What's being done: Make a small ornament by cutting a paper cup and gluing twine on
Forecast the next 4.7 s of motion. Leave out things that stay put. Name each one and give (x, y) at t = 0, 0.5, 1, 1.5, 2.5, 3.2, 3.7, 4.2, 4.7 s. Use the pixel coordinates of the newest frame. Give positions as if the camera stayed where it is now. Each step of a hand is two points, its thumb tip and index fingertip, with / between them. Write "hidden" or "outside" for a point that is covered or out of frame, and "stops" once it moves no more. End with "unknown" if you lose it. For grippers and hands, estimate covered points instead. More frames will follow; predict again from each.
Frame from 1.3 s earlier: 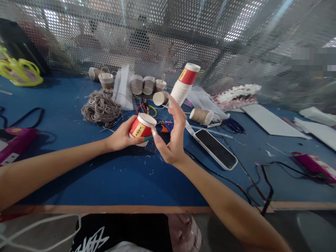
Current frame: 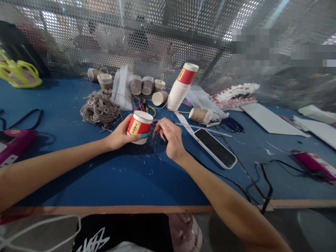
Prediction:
piece of twine: (155, 121) (153, 126) (155, 124) (155, 126) (151, 132) (146, 126) (152, 131) stops
right hand: (160, 122)/(156, 133) (162, 121)/(155, 132) (157, 120)/(159, 131) (156, 120)/(158, 131) (165, 121)/(155, 133) (147, 128)/(150, 135) (152, 123)/(155, 135) stops

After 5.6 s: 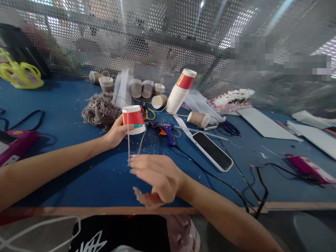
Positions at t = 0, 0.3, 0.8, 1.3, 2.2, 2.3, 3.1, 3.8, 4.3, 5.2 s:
red and white paper cup: (133, 120) (133, 118) (140, 127) stops
blue hot glue gun: (165, 130) (165, 130) (165, 128) (177, 114) (181, 120) (180, 120) (178, 122) (180, 121) stops
piece of twine: (129, 146) (137, 141) (137, 139) (136, 139) (137, 139) (138, 139) (139, 139) (138, 139) (137, 139) (135, 138)
left hand: (137, 126)/(135, 117) (136, 125)/(134, 115) (142, 137)/(141, 121) (141, 137)/(143, 121) (141, 136)/(141, 121) (140, 136)/(141, 121) (142, 136)/(143, 122) (141, 136)/(142, 122) (139, 136)/(142, 121) (138, 135)/(142, 121)
right hand: (135, 192)/(130, 184) (158, 125)/(168, 130) (157, 131)/(168, 136) (170, 122)/(180, 121) (169, 125)/(175, 130) (169, 127)/(174, 132) (169, 128)/(174, 135) (170, 129)/(174, 133) (172, 129)/(175, 132) (173, 129)/(179, 136)

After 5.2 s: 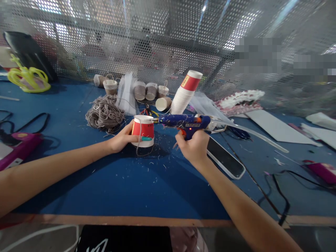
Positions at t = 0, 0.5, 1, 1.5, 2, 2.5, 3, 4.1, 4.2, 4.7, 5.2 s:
blue hot glue gun: (188, 123) (189, 123) (189, 122) (188, 122) (188, 122) (187, 121) (178, 124) (174, 129) stops
piece of twine: (139, 142) (137, 142) (137, 142) (137, 142) (136, 142) (136, 142) (142, 142) (157, 141) (158, 137) (162, 133) (163, 133)
left hand: (142, 138)/(146, 124) (142, 138)/(147, 125) (141, 137)/(146, 123) (141, 138)/(147, 124) (140, 138)/(147, 124) (140, 138)/(147, 124) (146, 139)/(144, 122) (149, 140)/(141, 124) (149, 141)/(142, 125) (150, 145)/(146, 128) (149, 146)/(149, 129)
right hand: (179, 132)/(185, 140) (179, 132)/(186, 140) (180, 131)/(186, 138) (180, 131)/(186, 136) (179, 131)/(183, 133) (178, 129)/(184, 132) (170, 124)/(175, 131) (162, 133)/(156, 142) (164, 131)/(158, 145) (168, 129)/(168, 143) (167, 128)/(168, 141)

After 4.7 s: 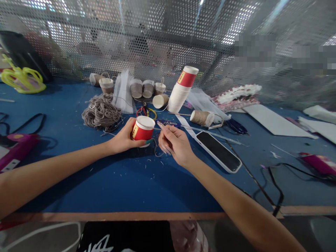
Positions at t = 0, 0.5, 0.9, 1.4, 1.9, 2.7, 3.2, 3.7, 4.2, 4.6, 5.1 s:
red and white paper cup: (143, 130) (144, 133) (145, 133) (145, 135) stops
piece of twine: (158, 130) (159, 130) (159, 130) (160, 131) (160, 131) (159, 130) (157, 147) (153, 151) stops
left hand: (147, 142)/(143, 125) (147, 144)/(146, 126) (146, 145)/(147, 127) (145, 146)/(149, 126) (144, 146)/(148, 126) (141, 147)/(150, 126) (139, 145)/(150, 127) (138, 144)/(150, 126) (138, 144)/(150, 127) (137, 144)/(149, 126) (135, 143)/(151, 127)
right hand: (163, 125)/(164, 140) (162, 125)/(164, 138) (162, 125)/(164, 138) (163, 125)/(164, 138) (162, 125)/(165, 138) (162, 125)/(165, 136) (168, 131)/(171, 113) (159, 148)/(161, 115) (159, 149)/(161, 116) (159, 150)/(160, 116) (160, 149)/(169, 111)

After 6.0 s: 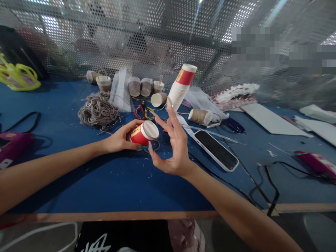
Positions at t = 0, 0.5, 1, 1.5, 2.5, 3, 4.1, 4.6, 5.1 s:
red and white paper cup: (143, 134) (143, 134) (143, 134) (143, 135) (141, 135) (140, 130) (137, 123) (139, 127) (137, 126)
blue hot glue gun: (165, 128) (165, 128) (165, 128) (165, 128) (165, 128) (165, 128) (165, 128) (168, 126) (176, 113)
piece of twine: (156, 146) (155, 144) (156, 144) (156, 144) (154, 146) (153, 147) (142, 116) (143, 128) (141, 126)
left hand: (142, 148)/(147, 125) (143, 148)/(146, 125) (142, 149)/(146, 125) (142, 149)/(147, 126) (140, 153)/(149, 123) (139, 144)/(145, 123) (136, 130)/(141, 117) (138, 138)/(144, 121) (136, 136)/(144, 124)
right hand: (149, 151)/(169, 113) (152, 145)/(164, 115) (151, 143)/(163, 113) (151, 144)/(162, 116) (145, 145)/(157, 116) (166, 122)/(174, 118) (163, 125)/(180, 126) (161, 129)/(171, 133) (167, 121)/(179, 121)

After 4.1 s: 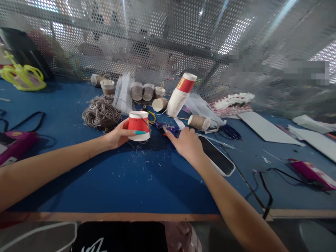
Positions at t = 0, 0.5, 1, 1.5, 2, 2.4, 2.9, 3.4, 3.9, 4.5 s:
blue hot glue gun: (171, 130) (169, 130) (178, 120) (180, 120) (176, 121) (176, 122) (176, 122) (177, 122) stops
piece of twine: (144, 120) (145, 131) (143, 130) (143, 130) (143, 128) (144, 128) (143, 128) stops
left hand: (137, 133)/(143, 121) (140, 141)/(145, 125) (138, 139)/(146, 128) (143, 144)/(145, 130) (142, 142)/(146, 130) (143, 141)/(146, 130) (143, 141)/(145, 130) (142, 140)/(146, 129) (140, 140)/(146, 129) (139, 138)/(145, 128)
right hand: (164, 129)/(179, 130) (161, 133)/(171, 137) (167, 125)/(179, 126) (167, 126)/(177, 130) (168, 129)/(175, 130) (169, 130)/(174, 130) (171, 130)/(176, 131) stops

